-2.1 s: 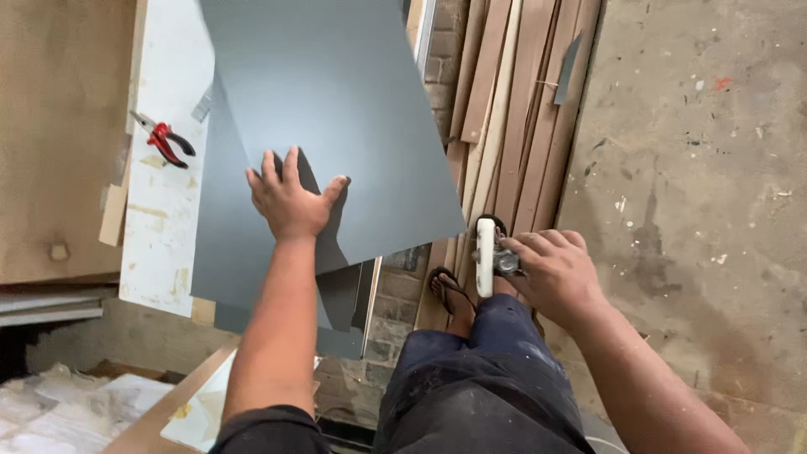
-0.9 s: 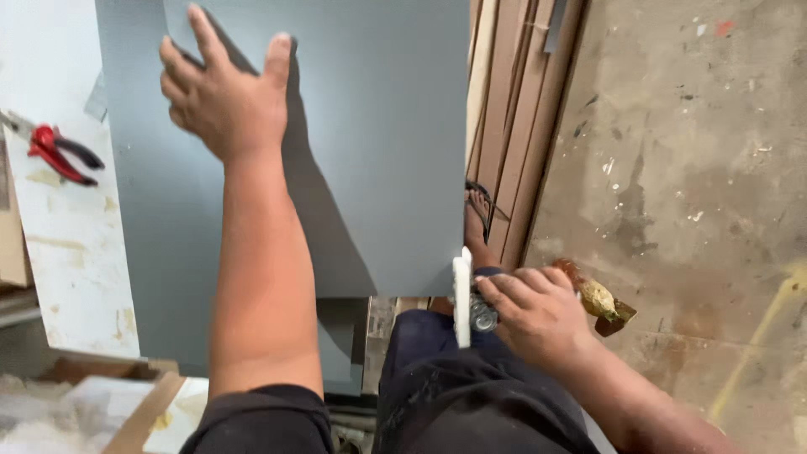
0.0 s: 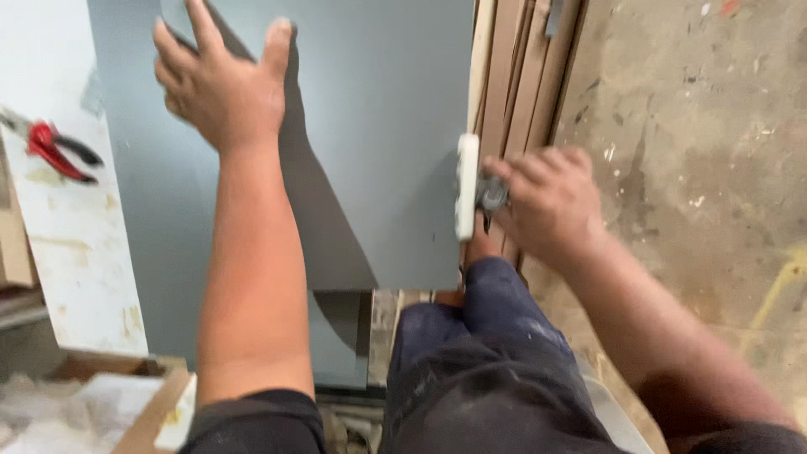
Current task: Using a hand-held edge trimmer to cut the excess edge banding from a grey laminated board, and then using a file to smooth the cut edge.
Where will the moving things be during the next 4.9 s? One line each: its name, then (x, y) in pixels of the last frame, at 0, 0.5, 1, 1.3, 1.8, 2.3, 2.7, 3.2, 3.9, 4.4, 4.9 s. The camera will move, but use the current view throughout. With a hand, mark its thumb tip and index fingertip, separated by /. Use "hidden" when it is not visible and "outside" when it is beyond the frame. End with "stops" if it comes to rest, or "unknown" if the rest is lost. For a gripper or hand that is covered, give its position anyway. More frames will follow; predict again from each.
hand-held edge trimmer with white guide: (480, 189) (493, 39) (488, 41) (504, 50) outside outside outside (626, 225) (701, 158) (599, 187) (545, 229)
grey laminated board: (347, 113) (330, 87) (325, 59) (334, 37) (327, 26) (331, 28) (326, 23) (328, 22) (331, 69) (279, 42) (295, 51)
left hand: (282, 33)/(189, 4) (291, 48)/(197, 7) (271, 36)/outside outside outside outside outside outside (365, 239)/(363, 186) (239, 100)/(166, 119) (261, 82)/(184, 37)
right hand: (485, 209)/(489, 168) (498, 73)/(506, 32) (492, 64)/(500, 19) (507, 80)/(511, 20) outside outside outside (627, 237)/(634, 259) (713, 164)/(705, 180) (610, 215)/(619, 181) (557, 253)/(559, 215)

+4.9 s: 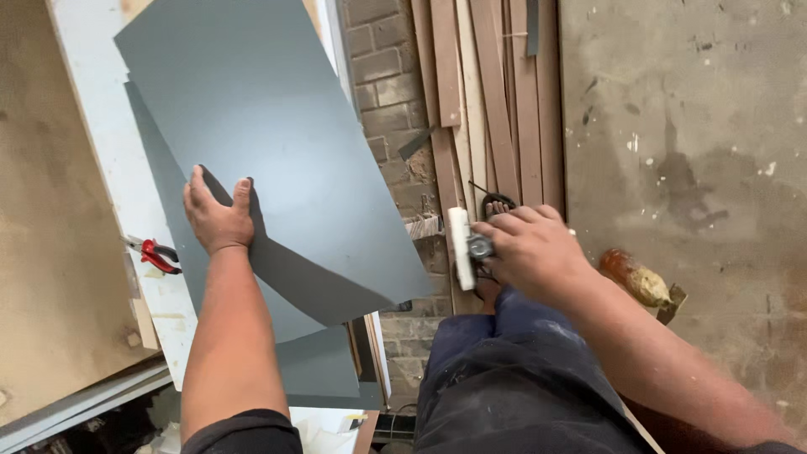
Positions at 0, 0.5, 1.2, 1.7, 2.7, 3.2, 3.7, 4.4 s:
hand-held edge trimmer with white guide: (469, 248) (465, 305) (448, 296) (424, 269) (404, 223) (406, 157) (377, 44) outside
grey laminated board: (267, 158) (295, 183) (304, 189) (291, 188) (312, 179) (303, 162) (296, 155) (300, 161)
left hand: (246, 186)/(196, 173) (249, 186)/(202, 177) (251, 178)/(198, 173) (256, 184)/(200, 173) (205, 139)/(168, 140) (235, 113)/(193, 103) stops
right hand: (486, 267)/(478, 234) (489, 324)/(467, 290) (476, 299)/(449, 279) (430, 284)/(422, 250) (420, 238)/(404, 205) (411, 164)/(403, 130) (392, 55)/(373, 26) outside

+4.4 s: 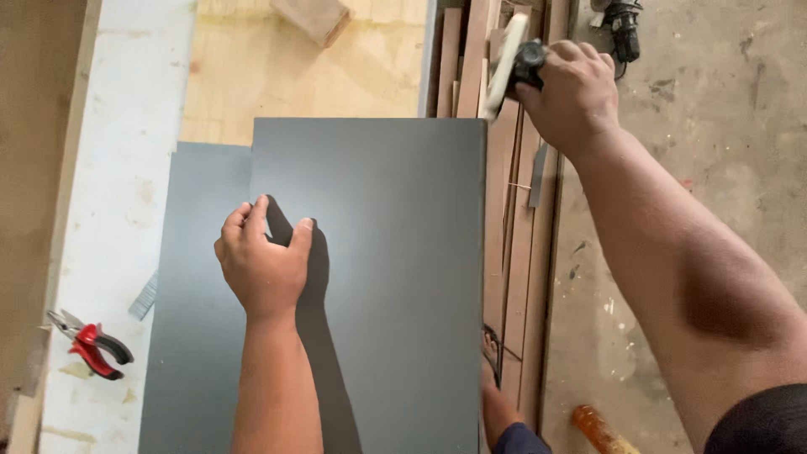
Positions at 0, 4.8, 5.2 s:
grey laminated board: (366, 296) outside outside
grey laminated board: (195, 315) (195, 315) (276, 346)
left hand: (305, 231)/(263, 206) (410, 100)/(409, 89) outside

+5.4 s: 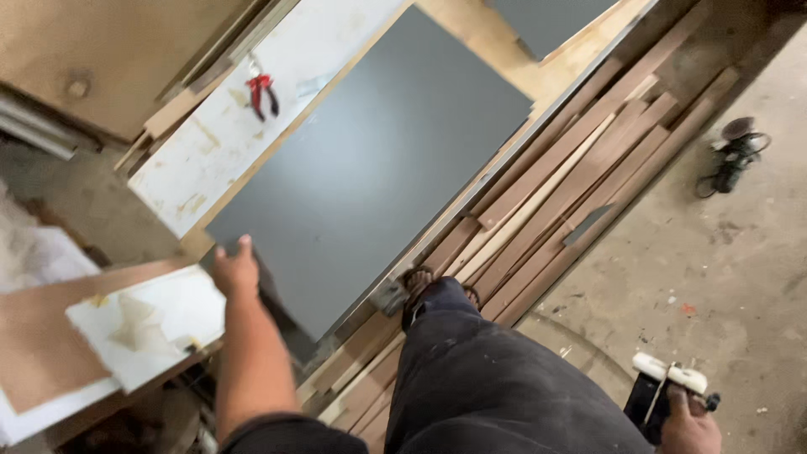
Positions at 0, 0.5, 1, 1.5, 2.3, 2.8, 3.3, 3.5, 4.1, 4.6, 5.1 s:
hand-held edge trimmer with white guide: (663, 391) (550, 381) (442, 341) (470, 321) (430, 378) (437, 377) (460, 351) (487, 326) (567, 252) (608, 206) (550, 389)
grey laminated board: (368, 170) (398, 188) (408, 197) (358, 232) (410, 187) (409, 173) (425, 169) (428, 164) (427, 153) (433, 153) (447, 187)
left hand: (247, 236)/(224, 251) (291, 249)/(246, 229) (329, 237)/(306, 221) (319, 323)/(306, 317) (468, 186)/(463, 175) (508, 179)/(499, 157) (510, 180)/(504, 158) (510, 181)/(505, 159) (507, 186)/(503, 160) (506, 184)/(503, 160) (492, 299)/(512, 297)
right hand: (675, 391)/(673, 407) (564, 385)/(561, 359) (464, 348)/(444, 332) (484, 330)/(478, 323) (429, 399)/(444, 374) (444, 395)/(452, 371) (470, 356)/(473, 342) (488, 332)/(498, 320) (562, 261)/(575, 251) (606, 221)/(621, 211) (546, 400)/(545, 413)

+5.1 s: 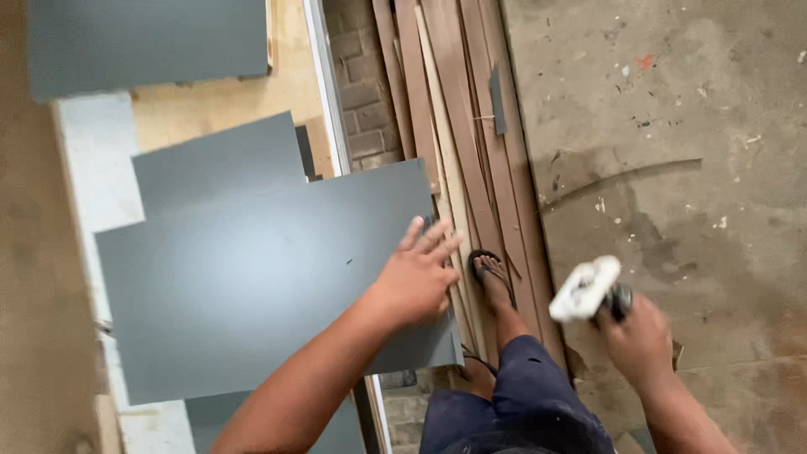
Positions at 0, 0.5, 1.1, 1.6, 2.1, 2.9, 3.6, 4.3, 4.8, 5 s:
hand-held edge trimmer with white guide: (593, 294) (615, 380) (586, 373) (578, 432) outside (468, 417) (440, 319) (437, 368) (438, 310) (434, 264)
grey laminated board: (277, 288) (298, 318) (287, 330) (305, 284) (337, 281) (341, 293) (328, 246) (329, 243) (331, 242) (320, 251)
left hand: (445, 301)/(461, 276) (544, 322)/(525, 260) (304, 453)/(278, 433) (289, 352)/(235, 348) (278, 311)/(220, 300) (316, 293)/(244, 283) (261, 225)/(206, 222) (267, 193)/(213, 184) (276, 191)/(215, 183) (279, 192)/(218, 184)
right hand: (599, 310)/(613, 318) (623, 404)/(628, 397) (596, 383)/(597, 368) (591, 449)/(576, 423) outside (492, 438)/(469, 398) (466, 332)/(443, 306) (463, 370)/(442, 349) (445, 312)/(439, 290) (436, 271)/(435, 247)

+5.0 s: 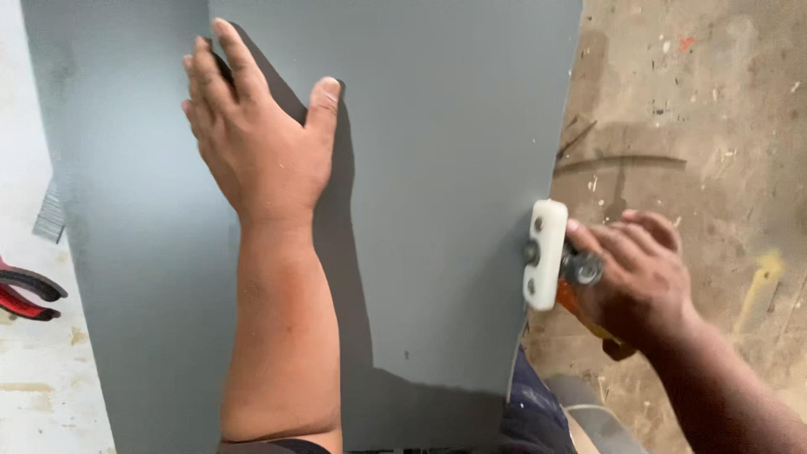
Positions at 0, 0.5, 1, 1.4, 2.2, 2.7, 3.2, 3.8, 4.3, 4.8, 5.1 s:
hand-held edge trimmer with white guide: (559, 259) outside (677, 81) (597, 331) (641, 371) (621, 382) (596, 418) (546, 410) (539, 370) (538, 228) (536, 134)
grey laminated board: (385, 202) (398, 157) (384, 163) (396, 228) (394, 265) (233, 318) (312, 340) (321, 334) (315, 329) (306, 341) (307, 342)
left hand: (330, 87)/(219, 36) (336, 91)/(222, 36) (334, 95)/(222, 27) (523, 281)/(515, 250) (491, 301)/(480, 239) (262, 389)/(213, 355) (389, 379)/(319, 342) (414, 267)/(328, 220) (419, 276)/(338, 222) stops
right hand: (558, 267)/(568, 236) (626, 8)/outside (679, 103)/(689, 92) (601, 350)/(601, 344) (643, 395)/(636, 386) (628, 403)/(621, 377) (612, 453)/(607, 420) (574, 428)/(554, 395) (569, 391)/(549, 354) (555, 258)/(551, 213) (551, 163)/(564, 129)

